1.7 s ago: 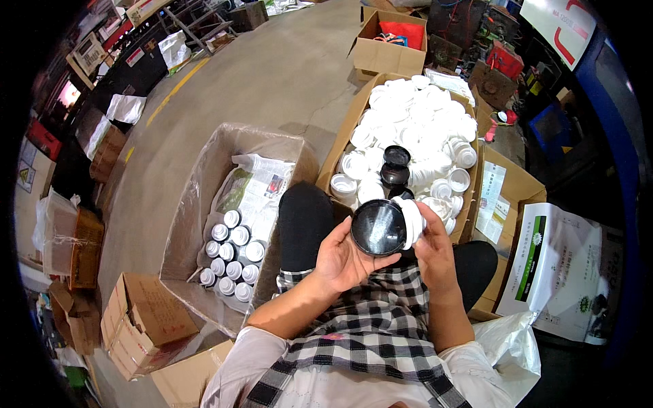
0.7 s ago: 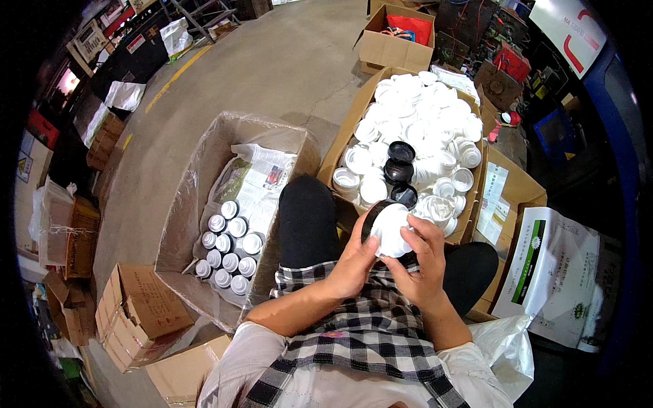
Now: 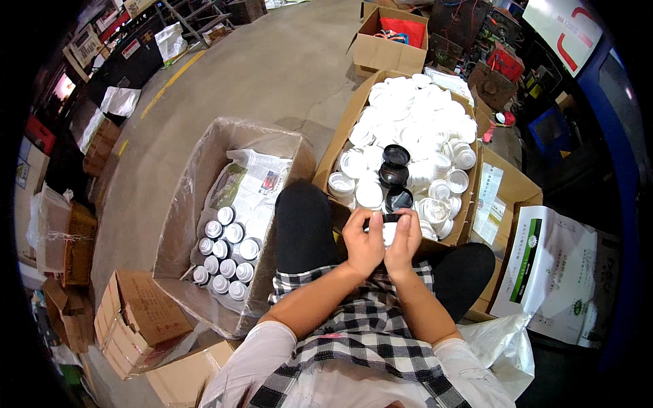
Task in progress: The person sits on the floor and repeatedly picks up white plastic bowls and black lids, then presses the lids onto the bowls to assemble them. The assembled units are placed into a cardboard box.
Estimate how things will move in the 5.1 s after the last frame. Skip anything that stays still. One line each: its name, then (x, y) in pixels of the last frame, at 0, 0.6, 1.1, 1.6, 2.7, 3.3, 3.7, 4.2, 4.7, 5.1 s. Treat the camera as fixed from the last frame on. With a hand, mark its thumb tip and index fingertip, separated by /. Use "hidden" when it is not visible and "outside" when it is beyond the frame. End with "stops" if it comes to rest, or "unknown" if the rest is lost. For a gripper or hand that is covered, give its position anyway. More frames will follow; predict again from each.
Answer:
white plastic bowl: (389, 233) (349, 210) (267, 237) (263, 228) hidden hidden hidden hidden hidden hidden
black plastic lid: (390, 217) (343, 194) (272, 242) (266, 233) hidden hidden hidden hidden hidden hidden
white plastic bowl: hidden hidden hidden (421, 194) (408, 160) (396, 235) (426, 217) (417, 231) (385, 249) (384, 250)
black plastic lid: (396, 155) (396, 155) (396, 155) (396, 155) (397, 157) (377, 220) (384, 234) (375, 233) (366, 236) (368, 233)
left hand: (379, 214)/(378, 217) (348, 214)/(334, 199) (254, 232)/(260, 241) (257, 225)/(255, 234) (257, 221)/(251, 215) (355, 213)/(370, 198) (348, 222)/(383, 217) (339, 221)/(379, 220) (345, 228)/(375, 217) (347, 231)/(380, 219)
right hand: (406, 217)/(396, 215) (386, 185)/(381, 184) (370, 167)/(370, 152) (427, 192)/(429, 188) (411, 158)/(416, 162) (400, 217)/(393, 207) (449, 215)/(442, 196) (416, 253)/(433, 222) (389, 275)/(392, 256) (388, 276)/(389, 261)

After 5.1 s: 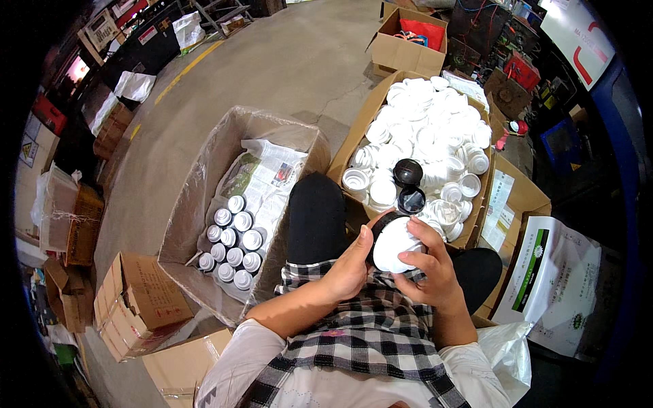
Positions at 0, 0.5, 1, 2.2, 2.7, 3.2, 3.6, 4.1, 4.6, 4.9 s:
white plastic bowl: (398, 245) (395, 241) (401, 236) (270, 226) (264, 224) (265, 221) (266, 226) (264, 222) stops
black plastic lid: (384, 226) (381, 225) (396, 223) (273, 232) hidden hidden hidden hidden hidden hidden
white plastic bowl: hidden hidden hidden hidden hidden hidden hidden hidden (388, 175) (378, 189)
black plastic lid: (408, 172) (408, 172) (408, 172) (442, 178) (398, 211) (401, 223) (385, 206) (368, 195) (392, 186) (373, 219)
left hand: (363, 223)/(395, 215) (397, 252)/(389, 218) (402, 245)/(396, 220) (265, 228)/(269, 235) (274, 234)/(274, 230) (276, 228)/(276, 221) (270, 231)/(267, 220) (271, 223)/(263, 212) (295, 204)/(291, 192) (381, 232)/(360, 187)
right hand: (399, 272)/(403, 255) (402, 276)/(418, 221) (430, 210)/(407, 213) (452, 187)/(455, 181) (417, 207)/(414, 201) (420, 219)/(418, 214) (399, 195)/(394, 195) (380, 186)/(378, 189) (402, 179)/(399, 180) (394, 202)/(391, 194)

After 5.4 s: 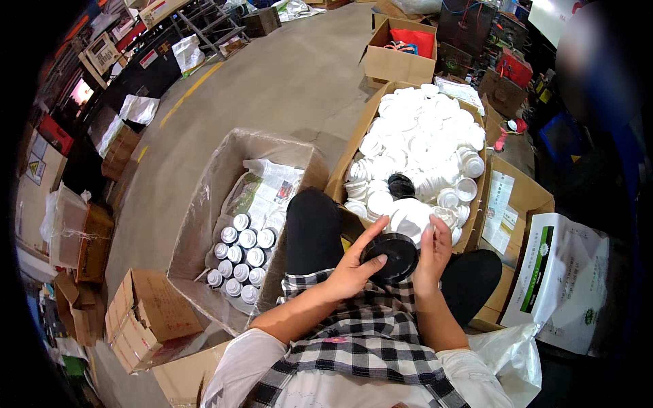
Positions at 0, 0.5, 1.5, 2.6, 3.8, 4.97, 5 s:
white plastic bowl: (410, 219) (445, 220) (412, 245) (388, 244) (301, 199) (238, 216) (243, 215)
black plastic lid: (389, 258) (388, 240) (374, 237) (373, 228) (301, 184) (247, 226) (252, 225)
left hand: (386, 260)/(386, 220) (361, 218)/(395, 225) (343, 224)/(382, 220) (354, 244)/(374, 219) (307, 209)/(296, 197) (245, 219)/(242, 225) (244, 219)/(242, 224)
right hand: (427, 231)/(428, 219) (460, 218)/(462, 213) (410, 257)/(419, 220) (375, 267)/(412, 222) (418, 213)/(398, 206) (408, 240)/(413, 237) (408, 240)/(413, 236)

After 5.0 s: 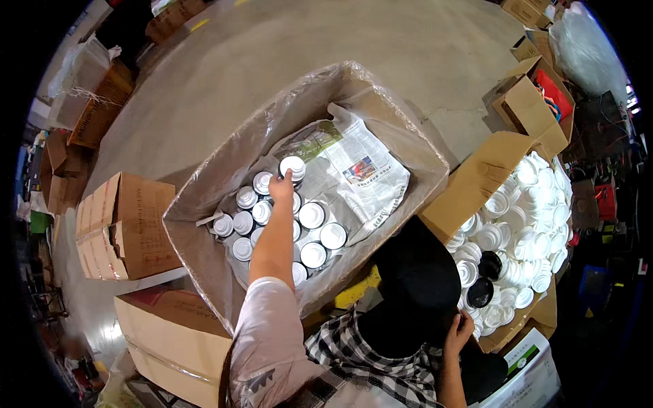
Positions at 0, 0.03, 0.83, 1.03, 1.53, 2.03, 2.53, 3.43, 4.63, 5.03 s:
white plastic bowl: (292, 168) (299, 171) (311, 184) stops
white plastic bowl: hidden hidden hidden hidden hidden (511, 243) (520, 355) (489, 384) (468, 377) (467, 376)
black plastic lid: (489, 265) (489, 265) (489, 265) (489, 265) (493, 265) (498, 265) (470, 344) (470, 379) (474, 386) (477, 380)
left hand: (296, 171)/(288, 174) (295, 171)/(288, 173) (297, 188)/(287, 178) (298, 194)/(291, 183) (348, 283)/(348, 270) (430, 348)/(437, 343) (466, 322)/(492, 324) (473, 359)/(495, 358) (473, 407)/(492, 364) (463, 397)/(493, 373)
right hand: (458, 317)/(462, 314) (458, 316)/(462, 313) (454, 313)/(459, 312) (477, 291)/(486, 285) (485, 240)/(501, 236) (514, 247)/(507, 247) (525, 387)/(531, 349) (475, 405)/(513, 390) (451, 400)/(492, 396) (506, 384)/(493, 360)

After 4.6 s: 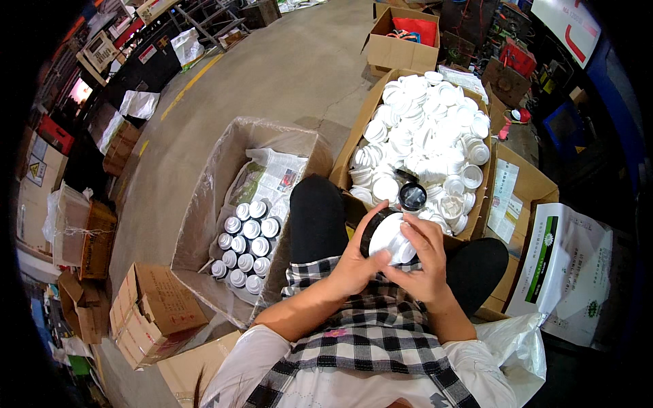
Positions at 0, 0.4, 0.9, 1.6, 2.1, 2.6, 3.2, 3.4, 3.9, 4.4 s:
white plastic bowl: (394, 239) (406, 244) (383, 243) (261, 244) (281, 213) (286, 215) (282, 213) stops
black plastic lid: (375, 228) (396, 232) (371, 238) (266, 256) (287, 221) (291, 223) hidden hidden hidden hidden
white plastic bowl: hidden hidden hidden hidden (413, 154) (407, 169) (382, 172) (394, 175) (423, 211) (415, 238)
black plastic lid: (406, 175) (406, 175) (406, 175) (414, 179) (417, 181) (401, 198) (380, 204) (370, 207) (371, 231) (382, 244)
left hand: (388, 245)/(387, 206) (407, 259)/(402, 214) (386, 252)/(375, 226) (252, 243)/(260, 241) (280, 210)/(278, 215) (286, 222)/(277, 220) (280, 190)/(280, 185) (322, 210)/(336, 195) (342, 209)/(378, 203) (360, 217)/(396, 214)
right hand: (385, 264)/(404, 226) (436, 218)/(405, 210) (400, 219)/(384, 221) (403, 170)/(406, 158) (416, 162)/(420, 163) (411, 184)/(409, 183) (386, 199)/(384, 185) (391, 200)/(393, 192) (446, 231)/(429, 220) (418, 257)/(419, 212)

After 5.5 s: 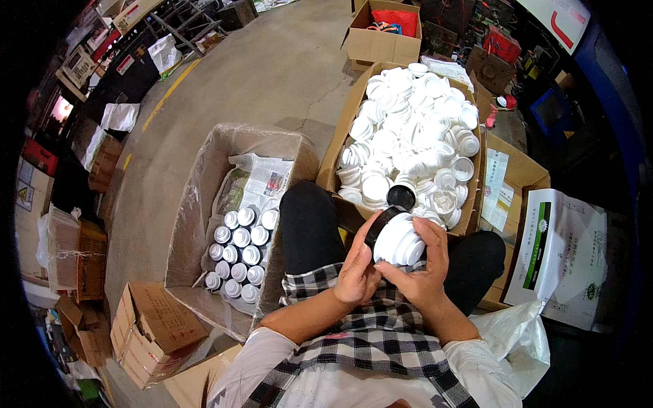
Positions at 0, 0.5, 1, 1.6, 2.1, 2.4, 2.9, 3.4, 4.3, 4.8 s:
white plastic bowl: (399, 241) (396, 242) (398, 247) (395, 242) (378, 235) (230, 204) (248, 233) (235, 204) stops
black plastic lid: (382, 223) (378, 226) (380, 230) (384, 230) (365, 226) (243, 217) (254, 242) (229, 210) hidden hidden
white plastic bowl: hidden hidden hidden hidden hidden hidden hidden hidden (381, 190) (368, 208)
left hand: (363, 243)/(381, 213) (363, 244)/(376, 216) (361, 255)/(375, 219) (392, 256)/(381, 222) (378, 241)/(368, 218) (222, 212)/(218, 209) (242, 234)/(246, 237) (235, 206)/(225, 211) (254, 225)/(249, 222) (332, 217)/(360, 212)
right hand: (381, 265)/(417, 224) (380, 262)/(413, 225) (379, 266)/(416, 230) (428, 219)/(399, 206) (404, 209)/(385, 206) (411, 192)/(416, 186) (387, 206)/(395, 198) (390, 211)/(396, 202) (377, 211)/(388, 202) (383, 234)/(379, 221)

